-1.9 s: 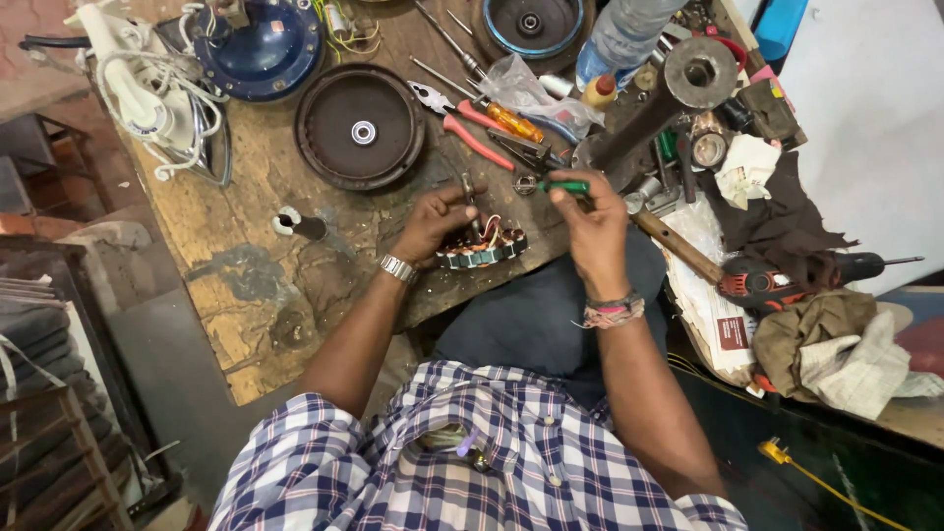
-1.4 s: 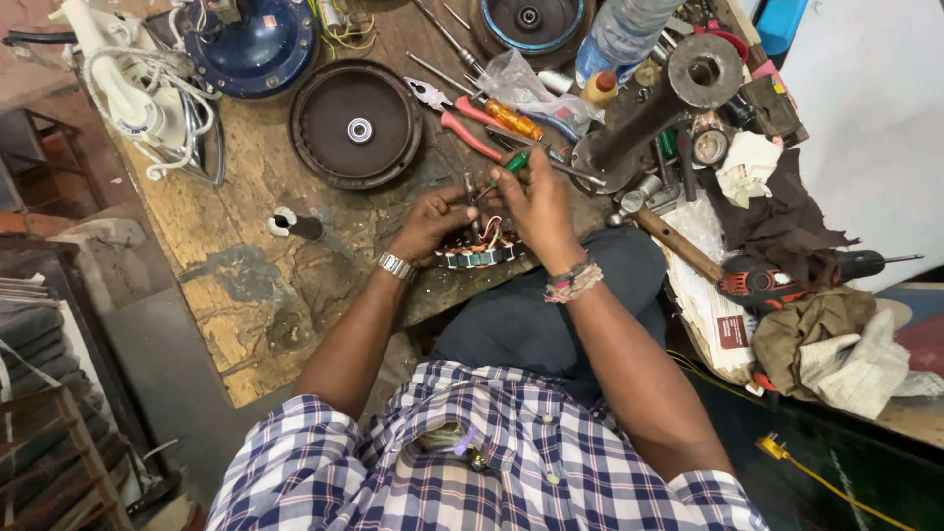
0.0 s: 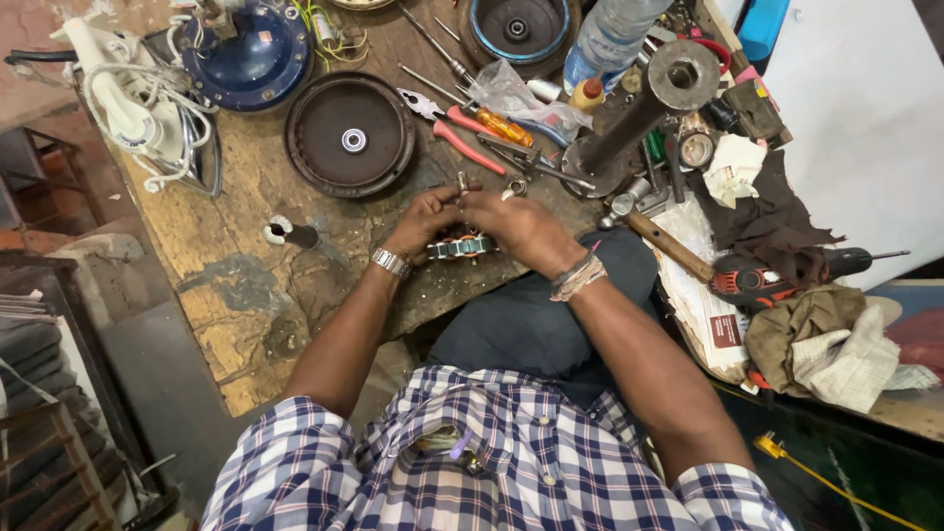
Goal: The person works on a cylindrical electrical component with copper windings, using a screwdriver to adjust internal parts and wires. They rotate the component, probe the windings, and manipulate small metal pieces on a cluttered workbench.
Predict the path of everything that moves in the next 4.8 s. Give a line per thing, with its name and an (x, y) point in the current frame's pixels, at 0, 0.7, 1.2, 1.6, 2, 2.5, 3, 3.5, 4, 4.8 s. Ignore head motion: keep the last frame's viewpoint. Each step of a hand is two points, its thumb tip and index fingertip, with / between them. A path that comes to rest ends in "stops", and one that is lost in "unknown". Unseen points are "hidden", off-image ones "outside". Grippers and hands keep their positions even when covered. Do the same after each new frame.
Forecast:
copper-wound motor stator with shaft: (460, 240) (467, 251) (467, 210) (466, 225) (468, 207) (465, 213) stops
small green-handled screwdriver: hidden (534, 190) (548, 203) (559, 211) (559, 211) (559, 211) (559, 211) (559, 211) (559, 211) (545, 202)
left hand: (465, 211)/(477, 190) (466, 220)/(475, 201) (468, 211)/(469, 189) (466, 202)/(464, 191) (465, 199)/(466, 180) (471, 189)/(471, 175) (471, 184)/(471, 170) (488, 196)/(484, 180) (490, 193)/(486, 174) (479, 224)/(481, 208)
right hand: (491, 224)/(468, 209) (519, 201)/(526, 184) (527, 210)/(529, 191) (477, 229)/(472, 206) (482, 224)/(473, 196) (477, 229)/(474, 206) (479, 213)/(473, 196) (496, 223)/(489, 208) (487, 219)/(481, 193) (550, 213)/(552, 197)

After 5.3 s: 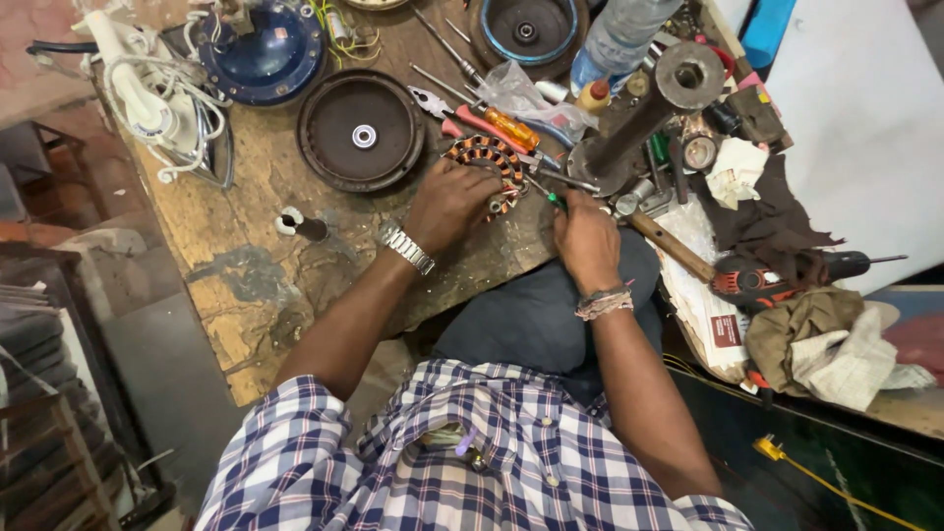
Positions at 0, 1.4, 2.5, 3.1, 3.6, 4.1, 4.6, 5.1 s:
copper-wound motor stator with shaft: (485, 173) (484, 226) (471, 219) (471, 219) (466, 214) (473, 220) (469, 190) (493, 212)
small green-handled screwdriver: (550, 196) (543, 215) (529, 217) (550, 205) (546, 197) (547, 208) (524, 208) (534, 170)
left hand: (488, 204)/(498, 185) (482, 221)/(481, 190) (427, 167)/(430, 145) (418, 206)/(422, 190) (490, 271)/(436, 191) (490, 269)/(450, 191) (483, 226)/(454, 174) (472, 254)/(487, 175)
right hand: (558, 213)/(564, 201) (543, 227)/(544, 208) (534, 228)/(535, 212) (549, 218)/(551, 202) (549, 209)/(556, 198) (547, 219)/(561, 213) (535, 229)/(532, 213) (537, 226)/(542, 201)

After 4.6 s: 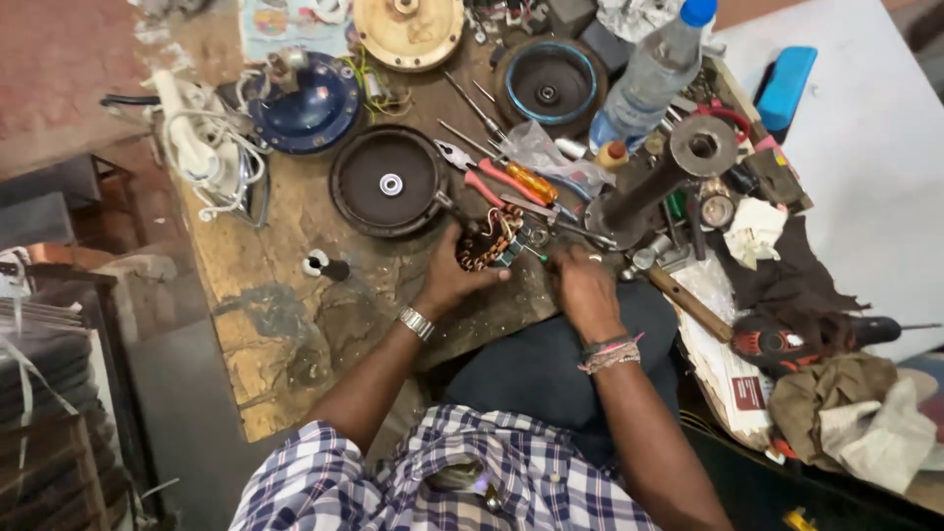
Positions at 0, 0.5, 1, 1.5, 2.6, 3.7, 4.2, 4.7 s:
copper-wound motor stator with shaft: (491, 240) (514, 263) (519, 257) (517, 260) (518, 270) (518, 284) stops
small green-handled screwdriver: (543, 258) (553, 223) (567, 173) (544, 201) (544, 247) (558, 191) (544, 183) (530, 196)
left hand: (503, 274)/(477, 225) (493, 301)/(508, 226) (484, 290)/(509, 226) (476, 281)/(517, 231) (512, 320)/(518, 234) (493, 317)/(517, 249) stops
right hand: (553, 277)/(550, 261) (556, 274)/(561, 250) (577, 175)/(583, 162) (542, 204)/(544, 191) (554, 261)/(543, 236) (546, 194)/(556, 187) (524, 188)/(543, 178) (510, 206)/(538, 192)

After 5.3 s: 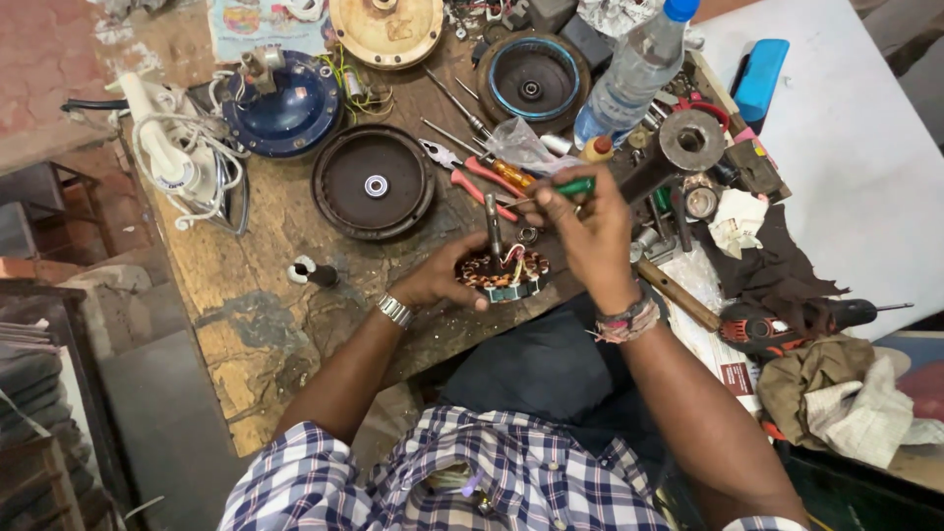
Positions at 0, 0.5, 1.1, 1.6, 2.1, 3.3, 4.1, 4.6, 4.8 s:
copper-wound motor stator with shaft: (503, 273) (509, 283) (504, 272) (504, 272) (500, 262) (498, 201) (495, 204) stops
small green-handled screwdriver: (549, 193) (540, 195) (554, 192) (518, 211) (513, 219) (578, 261) (564, 223) (554, 223) (547, 228)
left hand: (481, 308)/(501, 241) (484, 321)/(512, 251) (490, 311)/(509, 241) (494, 311)/(510, 248) (489, 303)/(499, 233) (502, 251)/(495, 194) (503, 251)/(497, 199) (506, 262)/(497, 202) (505, 258)/(499, 207)
right hand: (546, 192)/(557, 182) (521, 195)/(532, 192) (544, 194)/(557, 184) (503, 215)/(518, 203) (547, 229)/(548, 216) (595, 271)/(597, 256) (580, 222)/(580, 209) (560, 218)/(564, 204) (543, 226)/(556, 210)

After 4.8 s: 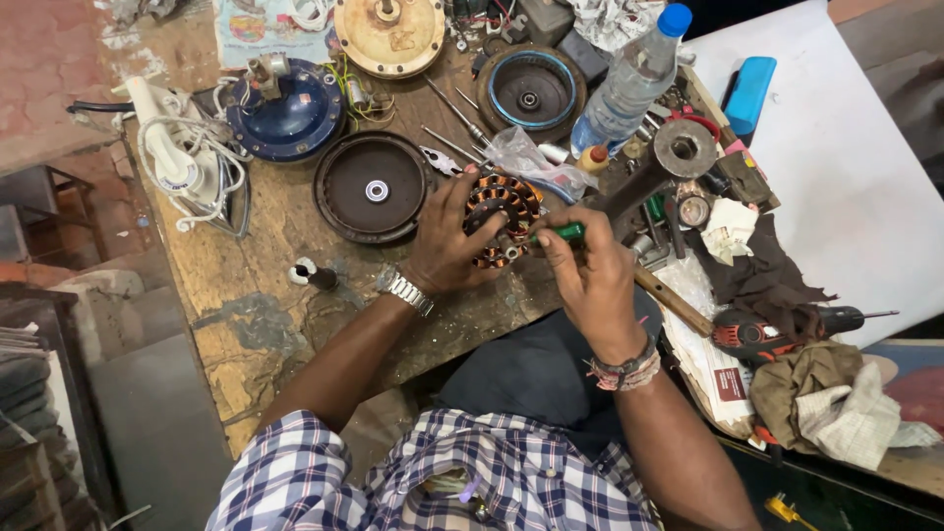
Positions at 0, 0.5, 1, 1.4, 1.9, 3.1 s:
copper-wound motor stator with shaft: (500, 218) (498, 221) (499, 226) (465, 261) (476, 267) (478, 269)
small green-handled screwdriver: (549, 236) (543, 229) (563, 232) (553, 271) hidden (543, 247)
left hand: (505, 265)/(501, 214) (501, 270)/(502, 217) (503, 282)/(501, 218) (478, 300)/(446, 235) (487, 315)/(472, 240) (482, 314)/(478, 243)
right hand: (545, 233)/(558, 219) (530, 235)/(546, 211) (586, 219)/(578, 216) (563, 281)/(565, 271) (499, 276)/(499, 252) (490, 280)/(488, 265)

